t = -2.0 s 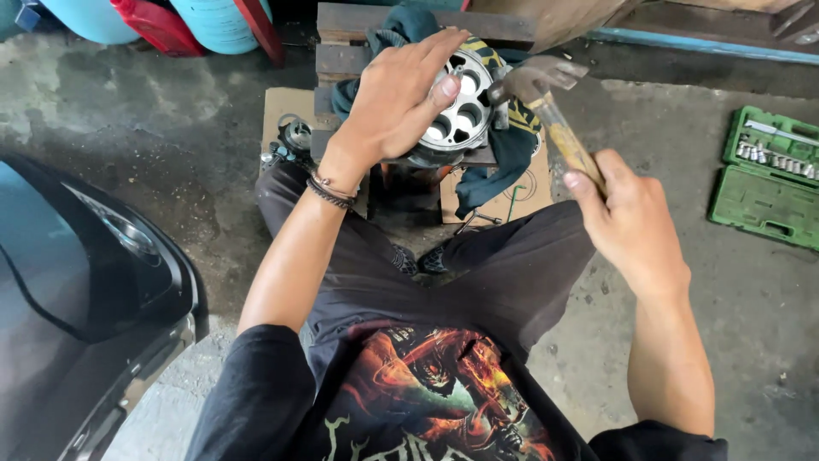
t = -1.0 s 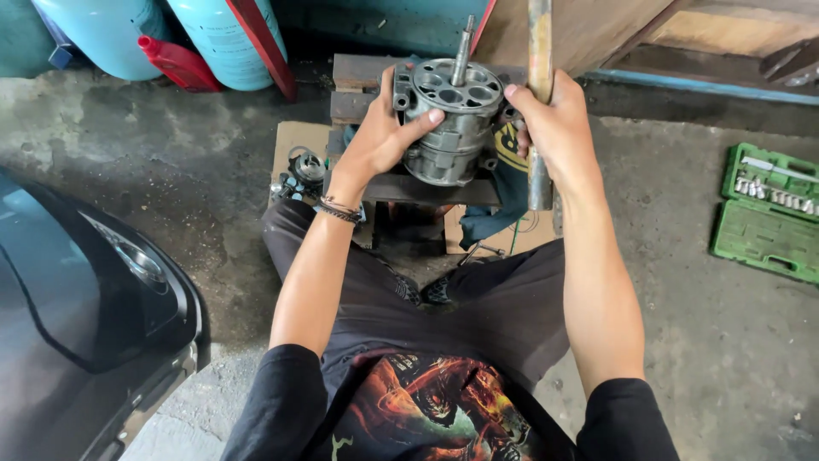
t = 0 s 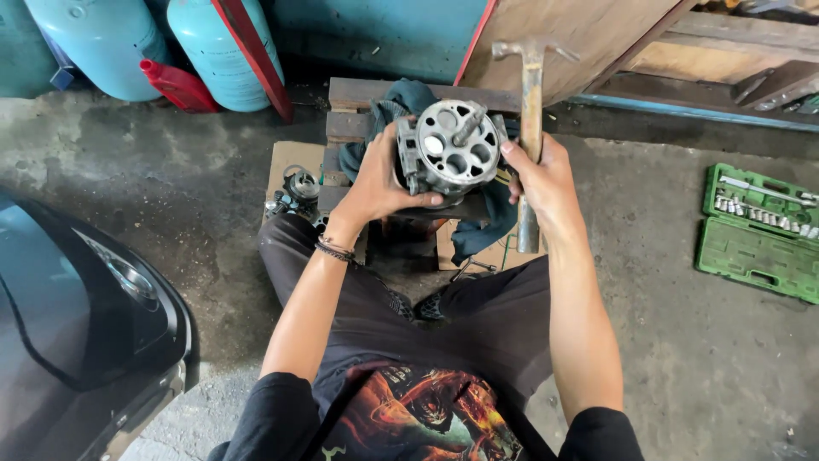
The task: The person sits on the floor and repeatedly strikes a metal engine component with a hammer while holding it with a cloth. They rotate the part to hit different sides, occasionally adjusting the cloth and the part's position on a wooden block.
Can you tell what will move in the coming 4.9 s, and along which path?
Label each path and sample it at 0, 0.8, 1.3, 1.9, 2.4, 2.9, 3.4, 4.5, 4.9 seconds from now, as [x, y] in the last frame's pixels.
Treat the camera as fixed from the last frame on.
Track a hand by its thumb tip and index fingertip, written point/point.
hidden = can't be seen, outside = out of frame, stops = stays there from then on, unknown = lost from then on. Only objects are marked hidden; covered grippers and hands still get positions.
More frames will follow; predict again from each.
claw hammer with wooden handle: [531, 128] [539, 156] [553, 180] [557, 217] [524, 193] [494, 190] [567, 228] [511, 261] [580, 269]
metal compressor housing with shaft: [450, 151] [450, 178] [459, 196] [451, 232] [451, 220] [430, 168] [450, 165] [451, 175] [462, 177]
left hand: [446, 209]/[415, 116] [439, 230]/[419, 146] [451, 247]/[402, 156] [455, 298]/[403, 206] [474, 260]/[430, 185] [466, 197]/[407, 129] [484, 194]/[426, 124] [420, 140]/[451, 103] [428, 145]/[457, 105]
right hand: [507, 144]/[516, 152] [506, 180]/[520, 174] [516, 206]/[530, 199] [510, 249]/[531, 234] [482, 233]/[504, 211] [468, 209]/[474, 204] [569, 234]/[546, 239] [498, 273]/[487, 281] [577, 277]/[561, 270]

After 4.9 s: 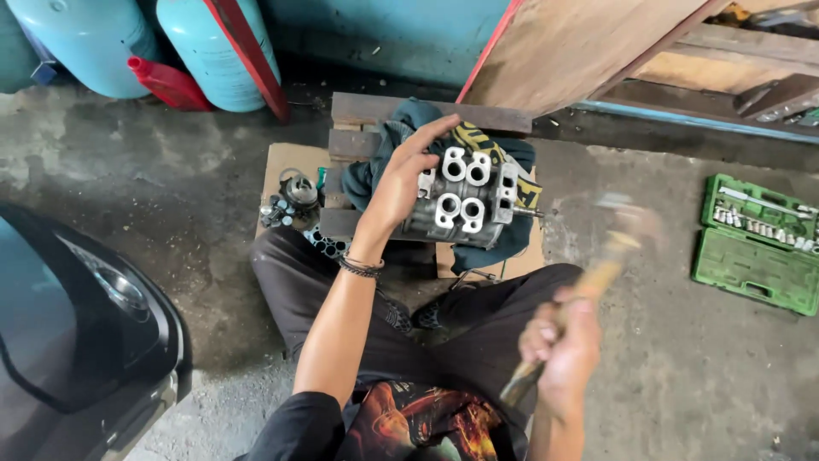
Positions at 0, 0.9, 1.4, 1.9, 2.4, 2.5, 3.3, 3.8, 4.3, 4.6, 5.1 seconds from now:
claw hammer with wooden handle: [582, 295] [529, 288] [564, 281] [558, 208] [600, 128] [590, 116] [489, 110] [591, 199] [587, 247] [564, 269] [530, 268]
metal compressor housing with shaft: [463, 195] [460, 195] [464, 193] [454, 196] [458, 183] [467, 183] [438, 181] [448, 178] [448, 178] [449, 175] [459, 176]
dark teal cloth with yellow print: [442, 143] [442, 143] [442, 143] [442, 143] [442, 143] [442, 143] [442, 143] [391, 147] [381, 175] [443, 197] [443, 200]
left hand: [430, 165]/[460, 123] [427, 165]/[458, 125] [431, 167]/[460, 126] [422, 198]/[408, 170] [398, 186]/[402, 181] [407, 182]/[408, 182] [403, 162]/[404, 127] [381, 188]/[371, 155] [397, 195]/[394, 181] [450, 210]/[445, 191] [428, 236]/[450, 203]
right hand: [579, 302]/[562, 294] [521, 295]/[508, 307] [557, 292]/[539, 292] [534, 205]/[534, 214] [542, 150]/[568, 150] [535, 140]/[560, 141] [452, 147]/[472, 135] [569, 225]/[565, 225] [572, 271]/[565, 270] [551, 298]/[549, 292] [533, 300]/[551, 292]

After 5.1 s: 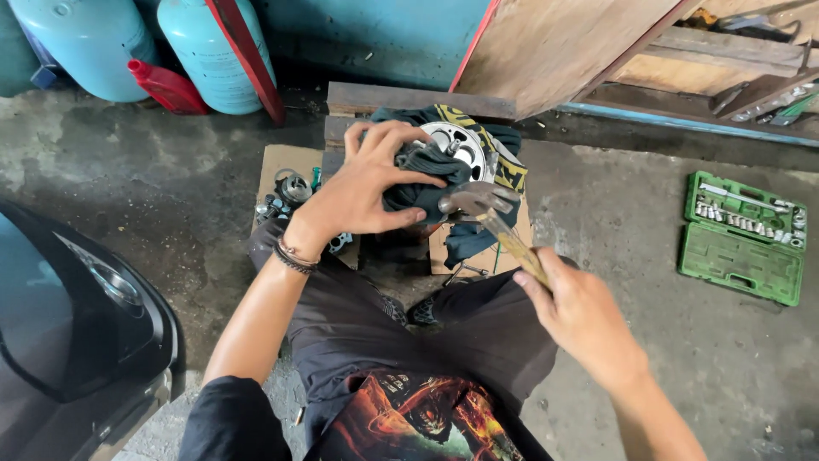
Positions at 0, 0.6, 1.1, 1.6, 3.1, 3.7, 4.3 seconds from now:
claw hammer with wooden handle: [517, 250] [516, 239] [517, 242] [512, 236] [513, 159] [509, 120] [506, 111]
metal compressor housing with shaft: [448, 164] [453, 162] [454, 163] [449, 159] [435, 163] [435, 145] [436, 138]
dark teal cloth with yellow print: [433, 177] [419, 172] [416, 171] [416, 163] [379, 137] stops
left hand: [419, 219]/[440, 188] [416, 218]/[426, 171] [421, 216]/[415, 149] [410, 207]/[412, 142] [369, 150]/[334, 115] [402, 97]/[413, 90] [391, 151]/[399, 83]
right hand: [521, 280]/[538, 272] [525, 266]/[544, 262] [525, 263]/[539, 256] [523, 263]/[539, 251] [490, 173]/[496, 179] [493, 109]/[490, 113] [492, 99]/[489, 109]

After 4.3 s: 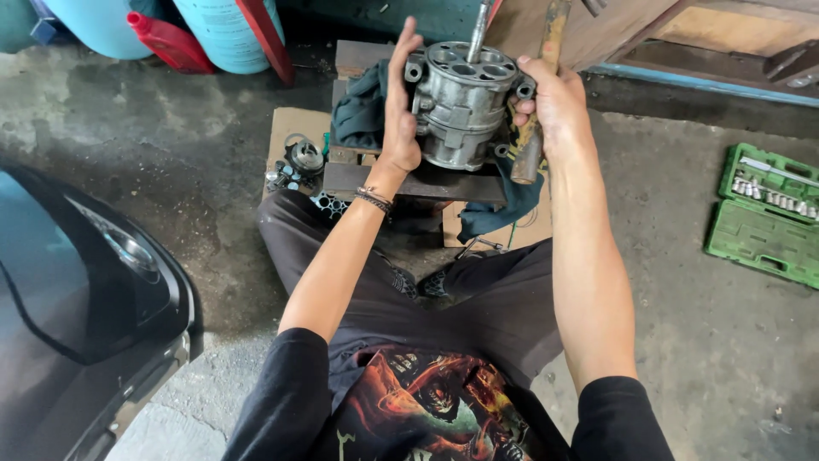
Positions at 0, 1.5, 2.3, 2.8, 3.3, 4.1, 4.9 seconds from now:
claw hammer with wooden handle: [544, 74] [549, 126] [560, 142] [589, 136] [566, 144] [536, 172] [521, 162]
metal compressor housing with shaft: [463, 105] [469, 129] [481, 134] [487, 138] [492, 142] [423, 116] [367, 86]
left hand: [415, 120]/[425, 40] [460, 109]/[428, 39] [481, 134]/[447, 99] [500, 175]/[483, 81] [474, 193]/[487, 117] [391, 114]/[397, 72] [305, 23]/[325, 24]
right hand: [529, 60]/[524, 71] [521, 129]/[531, 138] [517, 159]/[536, 162] [541, 148]/[566, 153] [517, 162]/[544, 163] [512, 171]/[516, 185] [502, 166]/[504, 181]

